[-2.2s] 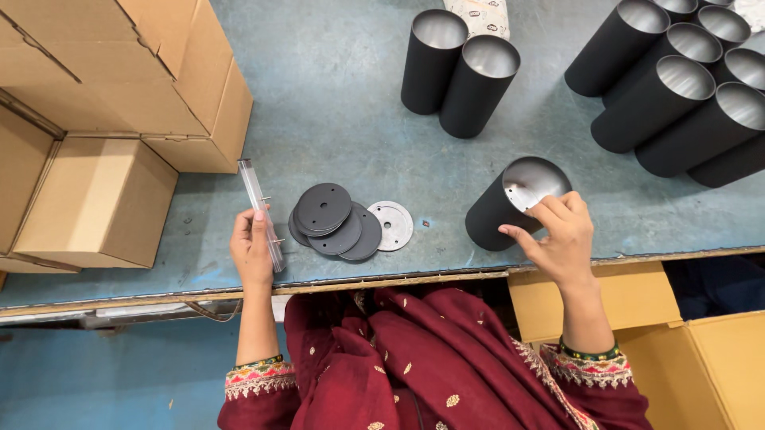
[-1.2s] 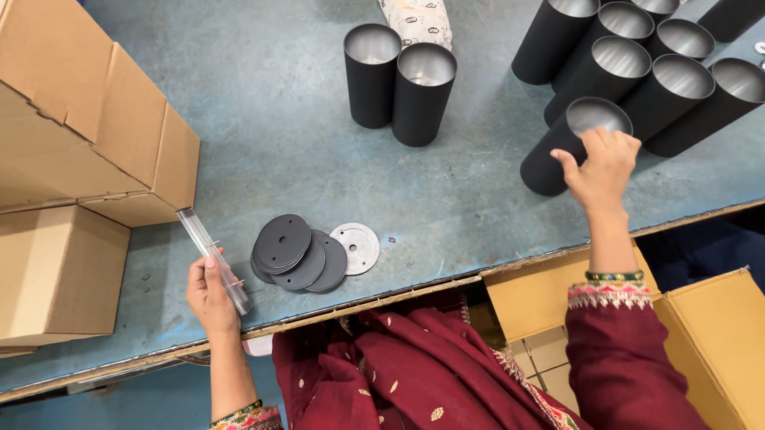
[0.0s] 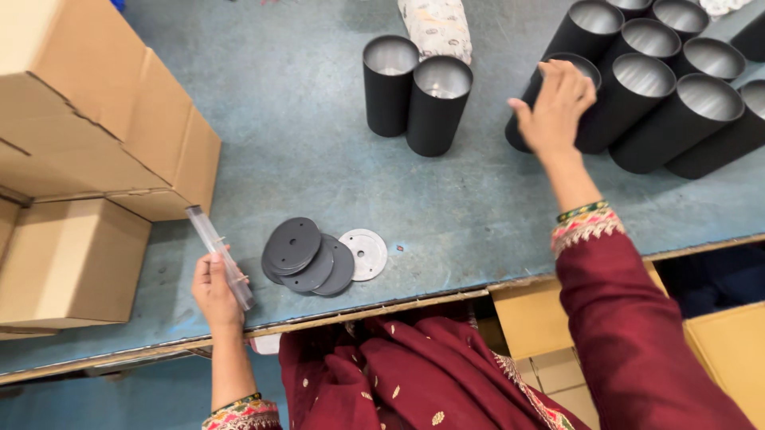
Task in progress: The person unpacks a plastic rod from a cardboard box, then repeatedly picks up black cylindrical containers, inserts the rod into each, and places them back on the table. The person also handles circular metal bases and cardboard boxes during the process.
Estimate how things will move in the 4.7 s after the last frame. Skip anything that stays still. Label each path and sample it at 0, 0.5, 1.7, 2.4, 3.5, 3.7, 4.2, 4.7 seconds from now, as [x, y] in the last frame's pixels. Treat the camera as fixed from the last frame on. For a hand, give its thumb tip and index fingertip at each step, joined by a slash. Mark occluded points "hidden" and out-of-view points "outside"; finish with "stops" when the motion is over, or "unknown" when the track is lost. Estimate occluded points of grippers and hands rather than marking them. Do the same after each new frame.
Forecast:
clear rod tool with two pins: [220, 258] [229, 252] [280, 255] [372, 272] [381, 290] [388, 287] [401, 274] [395, 270]
black cylindrical container: [438, 105] [438, 106] [465, 196] [444, 238] [444, 242] [443, 241] [445, 249] [458, 249]
left hand: [216, 255]/[227, 249] [224, 249]/[235, 246] [289, 270]/[283, 251] [371, 275]/[368, 254] [375, 293]/[380, 282] [380, 291]/[385, 276] [394, 285]/[383, 253] [389, 298]/[398, 267]
right hand: [509, 104]/[537, 75] [417, 117]/[436, 102] [518, 186]/[507, 183] [498, 214]/[488, 212] [496, 218]/[486, 214] [494, 220]/[485, 215] [494, 224]/[484, 219] [507, 226]/[494, 219]

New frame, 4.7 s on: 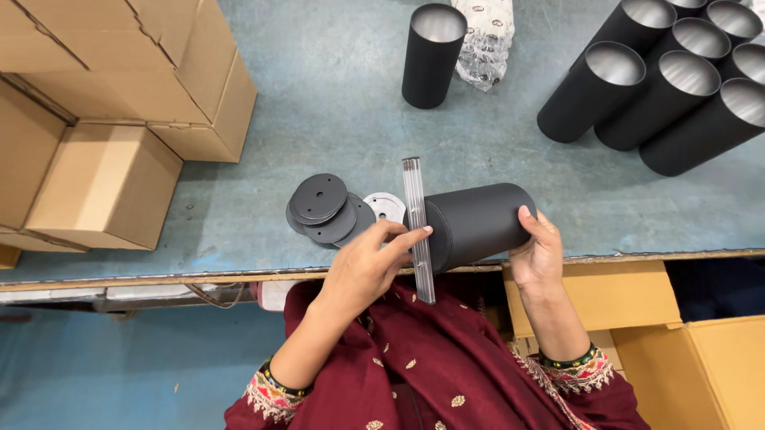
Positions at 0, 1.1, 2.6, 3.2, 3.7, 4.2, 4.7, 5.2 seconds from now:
clear rod tool with two pins: [418, 229] [408, 224] [261, 213] [264, 215] [275, 217] [293, 214] [325, 194] [400, 186]
black cylindrical container: [476, 226] [468, 215] [532, 167] [594, 146] [598, 98] stops
black cylindrical container: [433, 56] [433, 56] [433, 56] [433, 56] [433, 56] [431, 57] [475, 165] [463, 206]
left hand: [409, 256]/[423, 227] [408, 237]/[396, 217] [248, 209]/[268, 198] [255, 214]/[271, 206] [271, 215]/[282, 210] [293, 212]/[297, 206] [325, 196]/[329, 184] [404, 208]/[391, 180]
right hand: [527, 208]/[515, 201] [524, 205]/[516, 196] [512, 185]/[539, 180] [568, 148]/[594, 138] [568, 81]/[607, 65] [413, 71]/[438, 58] [535, 147]/[521, 147] [524, 185]/[510, 181]

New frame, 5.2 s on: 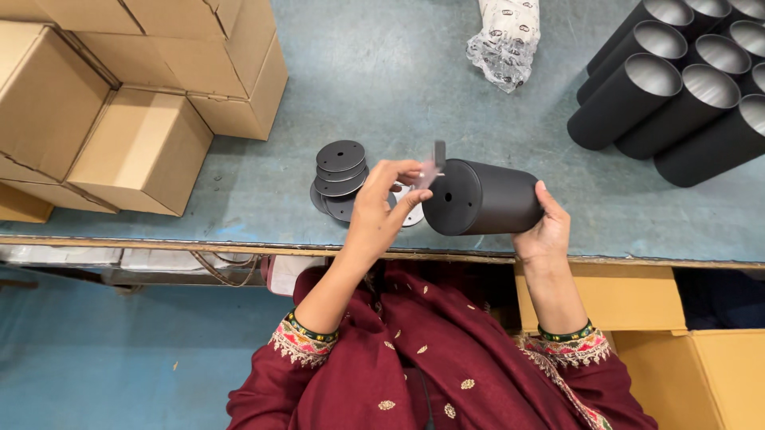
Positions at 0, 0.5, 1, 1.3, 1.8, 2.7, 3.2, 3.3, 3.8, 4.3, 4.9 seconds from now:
clear rod tool with two pins: [428, 170] [448, 209] [434, 207] [433, 215] [432, 214] [409, 185] [324, 137] [323, 132] [331, 144] [260, 191] [277, 197]
black cylindrical container: [483, 198] [478, 205] [486, 207] [480, 207] [485, 204] [492, 183] [502, 182] [513, 191] [565, 197] [632, 167] [659, 135]
left hand: [430, 191]/[420, 163] [437, 218]/[442, 192] [422, 211]/[427, 182] [428, 228]/[426, 195] [419, 215]/[414, 181] [409, 189]/[416, 185] [322, 150]/[334, 153] [324, 137]/[324, 143] [325, 147]/[327, 153] [251, 193]/[263, 189] [270, 194]/[278, 192]
right hand: [542, 184]/[528, 179] [531, 190]/[520, 186] [543, 191]/[530, 191] [540, 191]/[528, 190] [542, 189]/[531, 188] [548, 185]/[536, 190] [530, 187]/[537, 183] [536, 192]/[545, 189] [559, 197]/[580, 200] [610, 167]/[632, 166] [647, 125]/[665, 140]

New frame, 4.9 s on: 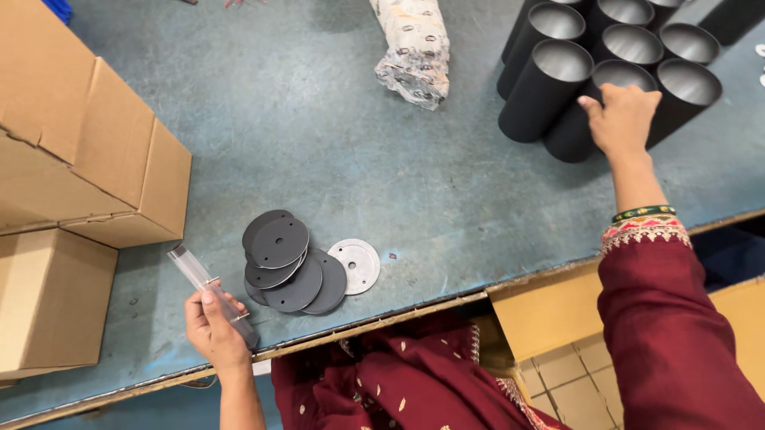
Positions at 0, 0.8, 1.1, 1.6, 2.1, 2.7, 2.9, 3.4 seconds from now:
clear rod tool with two pins: [213, 297] [228, 286] [230, 284] [184, 267] [188, 273] stops
black cylindrical container: [595, 112] [578, 121] stops
left hand: [206, 295]/[217, 286] [232, 273]/[240, 269] [234, 271]/[243, 264] [229, 240]/[184, 226] [304, 272]/[310, 203] [293, 270]/[294, 210] [298, 269]/[302, 214] [311, 255]/[313, 205]
right hand: [581, 102]/[603, 113] [593, 76]/[611, 51] [440, 231]/[448, 209] [437, 228]/[441, 215] [438, 223]/[442, 214] [439, 220]/[441, 215] [438, 220]/[440, 215] [441, 213]/[441, 209]

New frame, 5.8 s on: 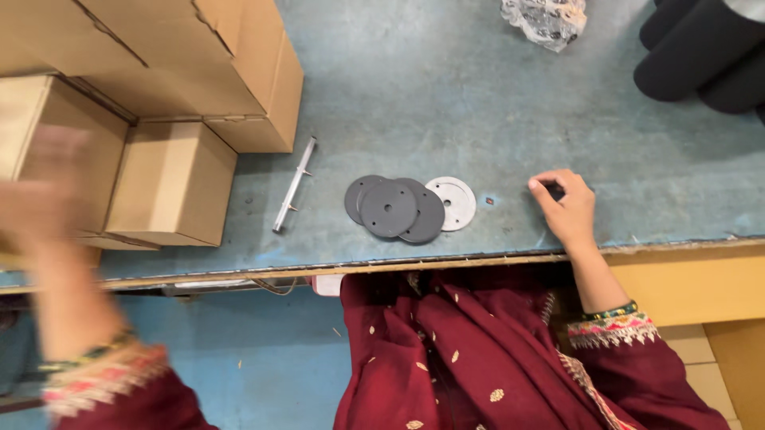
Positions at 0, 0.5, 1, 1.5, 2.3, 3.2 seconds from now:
stack of dark grey metal discs: [393, 208] [392, 206] [386, 202] [383, 202] [358, 156] [372, 191]

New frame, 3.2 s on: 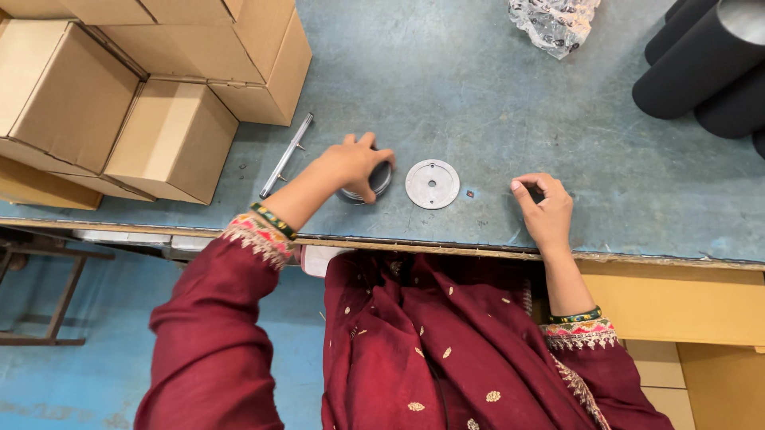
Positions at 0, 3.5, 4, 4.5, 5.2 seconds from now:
left hand: [365, 205]/[391, 164] [388, 195]/[376, 168] [394, 196]/[383, 171] [378, 194]/[365, 175] [357, 200]/[355, 183]

